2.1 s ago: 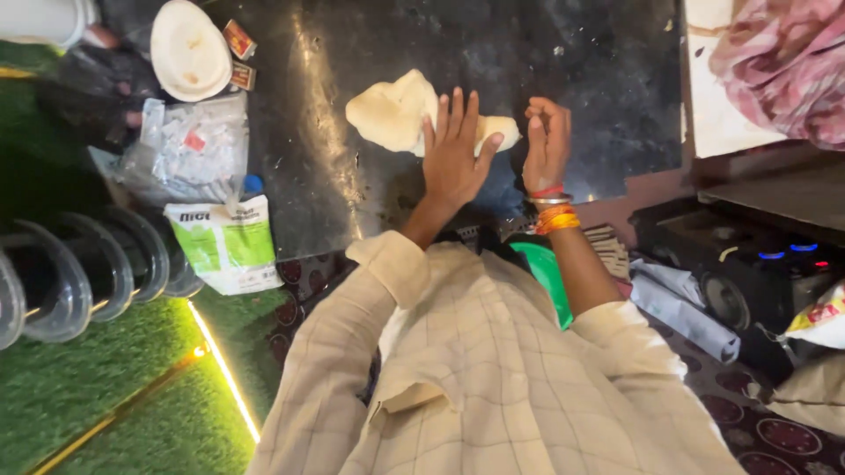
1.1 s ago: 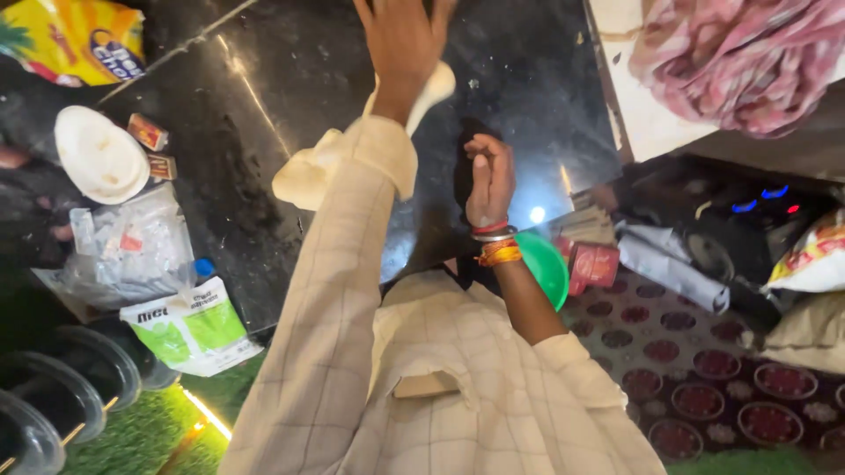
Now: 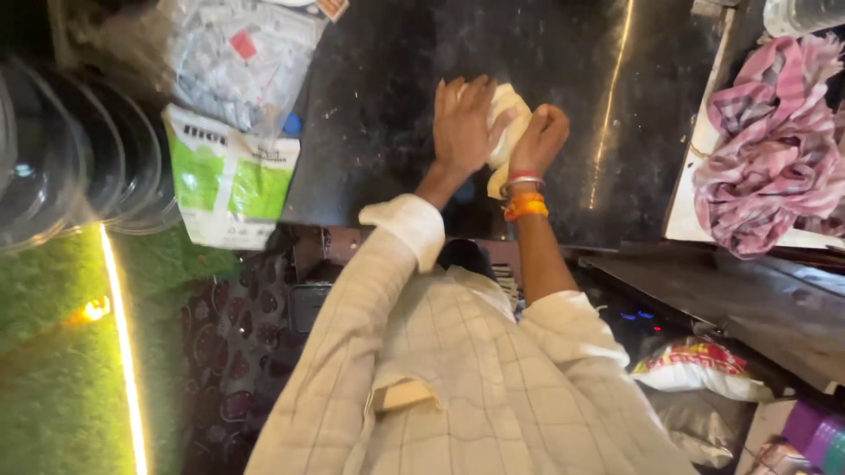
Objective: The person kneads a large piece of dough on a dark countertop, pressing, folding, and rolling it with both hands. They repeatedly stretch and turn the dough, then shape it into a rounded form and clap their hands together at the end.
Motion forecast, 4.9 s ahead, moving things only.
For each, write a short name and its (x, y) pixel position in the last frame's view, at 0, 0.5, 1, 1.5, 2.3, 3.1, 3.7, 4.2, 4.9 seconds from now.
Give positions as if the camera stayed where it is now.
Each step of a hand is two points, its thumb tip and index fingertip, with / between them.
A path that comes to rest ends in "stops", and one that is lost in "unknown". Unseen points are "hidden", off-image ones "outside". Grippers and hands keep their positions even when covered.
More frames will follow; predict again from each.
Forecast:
pale lump of dough: (499, 129) (496, 98) (494, 110) (518, 204) (532, 174) (551, 183) (552, 154) (543, 170) (541, 138)
left hand: (509, 112)/(491, 80) (477, 87)/(466, 59) (496, 8)/outside (527, 215)/(513, 184) (533, 179)/(520, 145) (517, 200)/(497, 168) (523, 177)/(503, 150) (523, 185)/(501, 153) (513, 183)/(496, 162)
right hand: (541, 111)/(549, 109) outside (529, 29)/outside (562, 178)/(541, 176) (569, 82)/(612, 63) (540, 170)/(574, 147) (600, 78)/(634, 64) (568, 91)/(599, 60) (544, 49)/(581, 22)

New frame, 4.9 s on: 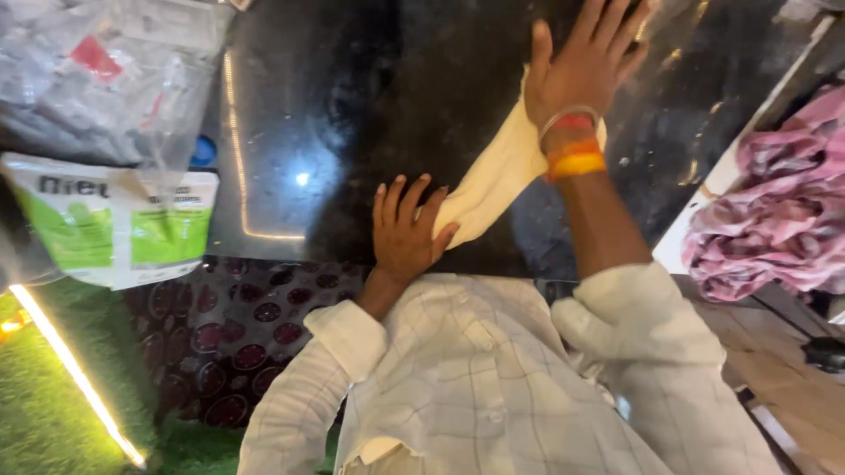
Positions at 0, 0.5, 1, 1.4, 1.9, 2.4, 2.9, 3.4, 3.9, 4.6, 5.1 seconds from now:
pale lump of dough: (504, 169) (511, 186) (468, 222) (491, 184) (540, 151) (522, 133) (497, 212) (500, 151) (521, 97) (510, 243) (484, 222)
left hand: (458, 223)/(442, 191) (467, 229)/(454, 197) (453, 246)/(434, 209) (449, 219)/(431, 179) (590, 72)/outside (622, 61)/outside (485, 283)/(486, 221) (510, 97)/(510, 36) (563, 65)/(534, 21) (484, 251)/(468, 188) (555, 232)/(553, 146)
right hand: (540, 28)/outside (549, 75)/(619, 30) (530, 182)/(564, 169) (562, 54)/(623, 29) (633, 59)/(680, 37) (636, 194)/(643, 178) (543, 186)/(570, 164) (513, 105)/(542, 73) (551, 45)/(557, 49) (556, 232)/(592, 209) (523, 208)/(550, 176)

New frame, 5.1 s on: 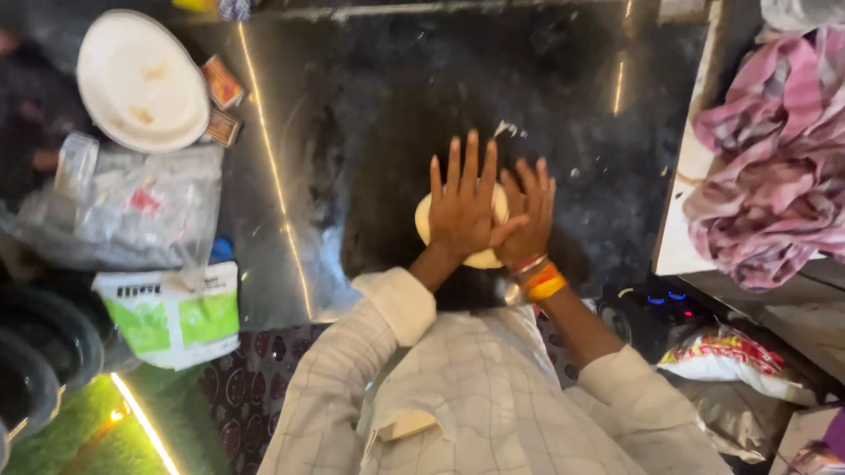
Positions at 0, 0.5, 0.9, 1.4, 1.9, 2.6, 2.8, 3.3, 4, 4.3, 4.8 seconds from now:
pale lump of dough: (466, 226) (489, 109) (450, 263) (455, 229) (455, 134) (446, 260) (439, 244) (441, 152) (457, 227) (444, 229) (475, 87)
left hand: (526, 209)/(486, 143) (573, 42)/outside (500, 319)/(478, 247) (485, 247)/(462, 178) (514, 53)/outside (440, 258)/(410, 199) (483, 273)/(459, 202) (509, 99)/(461, 24) (449, 256)/(422, 189) (467, 281)/(443, 199) (560, 18)/outside
right hand: (497, 203)/(507, 169) (522, 43)/outside (472, 281)/(489, 235) (458, 226)/(472, 188) (486, 50)/(537, 7) (488, 234)/(504, 197) (456, 234)/(466, 196) (472, 62)/(511, 21) (504, 213)/(502, 179) (448, 230)/(459, 195) outside

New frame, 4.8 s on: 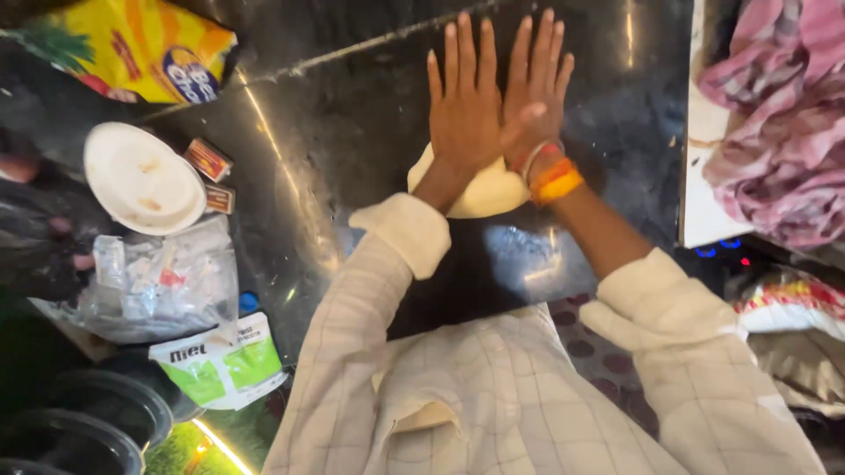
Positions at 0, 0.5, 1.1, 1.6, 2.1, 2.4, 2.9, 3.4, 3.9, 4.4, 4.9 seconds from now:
pale lump of dough: (473, 179) (473, 212) (499, 260) (475, 248) (475, 161) (470, 218) (497, 278) (499, 274) (472, 289) (455, 247) (437, 170)
left hand: (541, 105)/(484, 28) (540, 197)/(492, 116) (464, 257)/(436, 217) (504, 225)/(466, 178) (510, 87)/(453, 24) (510, 189)/(474, 135) (482, 292)/(469, 248) (508, 318)/(460, 257) (462, 289)/(434, 245) (499, 227)/(433, 189) (423, 94)/(419, 68)
right hand: (498, 83)/(533, 23) (484, 163)/(490, 109) (563, 236)/(566, 210) (491, 206)/(499, 165) (472, 88)/(513, 27) (478, 181)/(487, 134) (509, 282)/(507, 240) (519, 213)/(507, 200) (480, 288)/(484, 260) (467, 202)/(483, 157) (443, 131)/(440, 93)

